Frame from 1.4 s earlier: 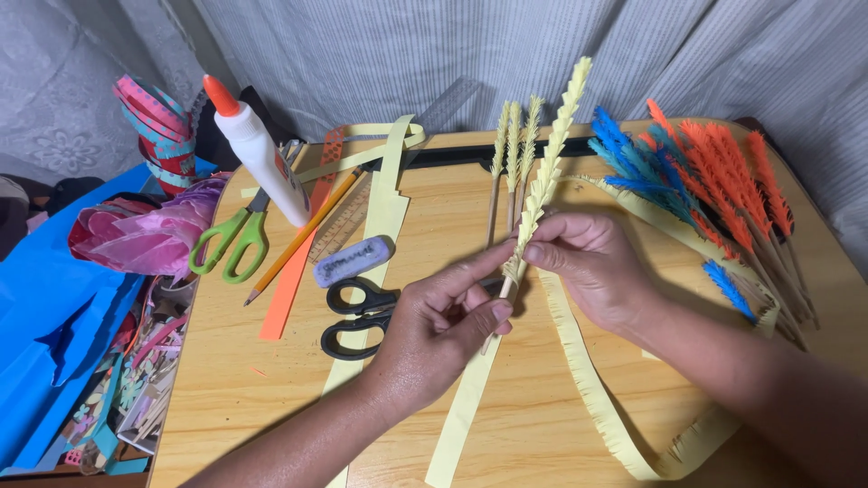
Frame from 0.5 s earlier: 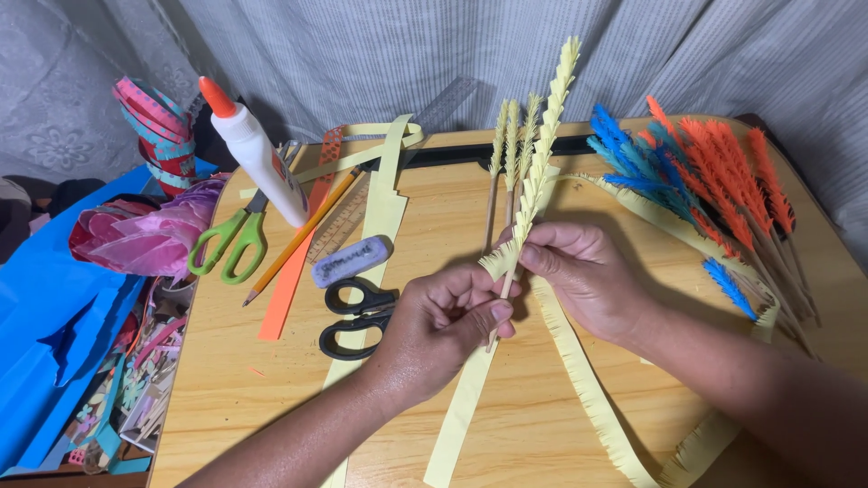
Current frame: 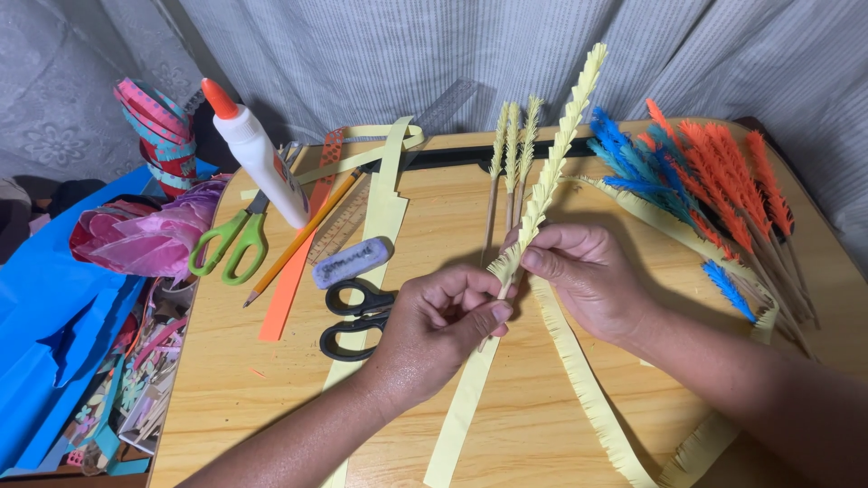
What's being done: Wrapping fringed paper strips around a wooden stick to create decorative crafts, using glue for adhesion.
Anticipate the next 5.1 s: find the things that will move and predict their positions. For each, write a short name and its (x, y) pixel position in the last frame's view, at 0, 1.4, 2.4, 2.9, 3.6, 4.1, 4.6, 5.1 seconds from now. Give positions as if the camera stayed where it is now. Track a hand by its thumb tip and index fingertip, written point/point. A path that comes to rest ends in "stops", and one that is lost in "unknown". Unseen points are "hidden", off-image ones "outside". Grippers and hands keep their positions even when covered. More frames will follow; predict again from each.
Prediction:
wooden stick wrapped in yellow fringed paper: (541, 195) (538, 197) (535, 197) (530, 197) (523, 195) (514, 197) stops
left hand: (514, 309)/(513, 298) (512, 309)/(504, 293) (509, 309)/(519, 302) (514, 311)/(519, 302) (518, 310)/(524, 302) (520, 316)/(523, 312) (518, 317)/(514, 315) (520, 316)/(509, 314)

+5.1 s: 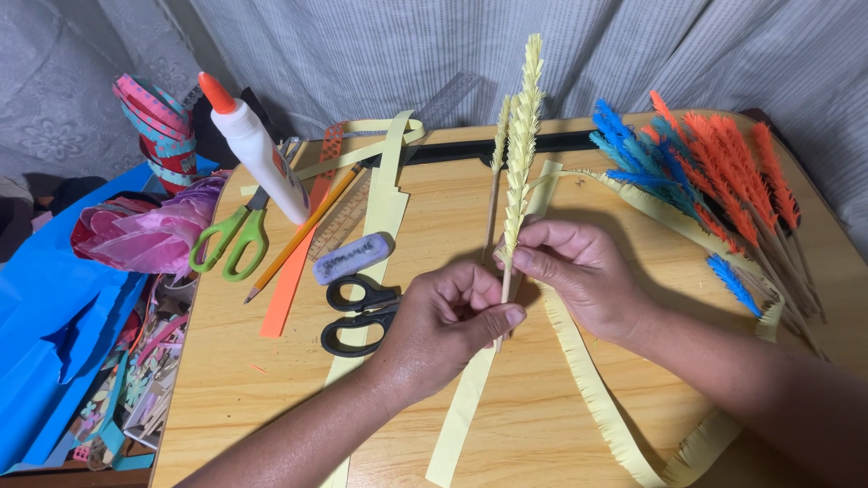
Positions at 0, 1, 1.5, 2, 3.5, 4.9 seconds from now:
left hand: (521, 311)/(510, 309) (525, 314)/(527, 305) (504, 301)/(527, 306) (512, 302)/(524, 306) (504, 298)/(521, 304) (521, 307)/(526, 306)

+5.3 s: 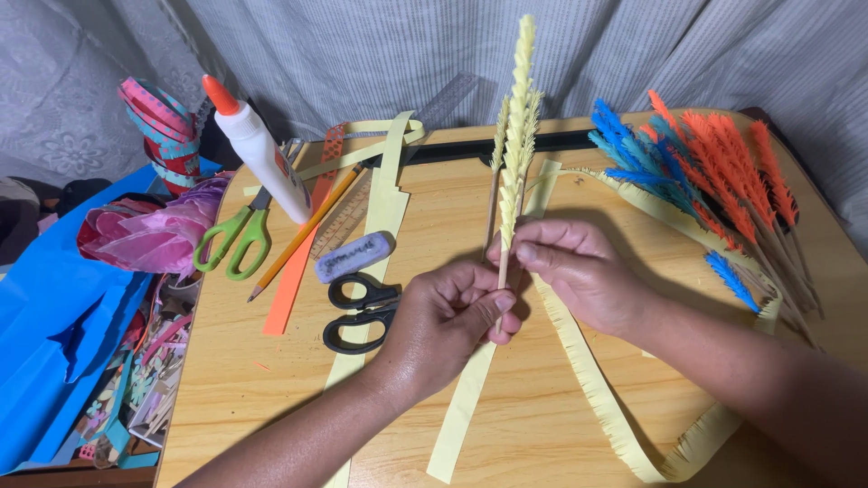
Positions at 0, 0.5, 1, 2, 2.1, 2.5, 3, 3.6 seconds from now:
wooden stick wrapped in yellow fringed paper: (511, 176) (494, 165) (516, 171) (517, 167) (519, 168) (524, 170) (513, 175) (483, 148)
left hand: (515, 296)/(521, 297) (510, 289)/(507, 292) (514, 298)/(507, 300) (512, 302)/(496, 302) (511, 303)/(494, 306) (509, 298)/(513, 312) (510, 301)/(503, 308) (477, 281)/(477, 285)
right hand: (511, 254)/(498, 261) (501, 278)/(471, 246) (501, 270)/(486, 256) (517, 255)/(490, 247) (516, 259)/(493, 252) (514, 259)/(493, 254) (506, 272)/(489, 252) (562, 193)/(553, 176)

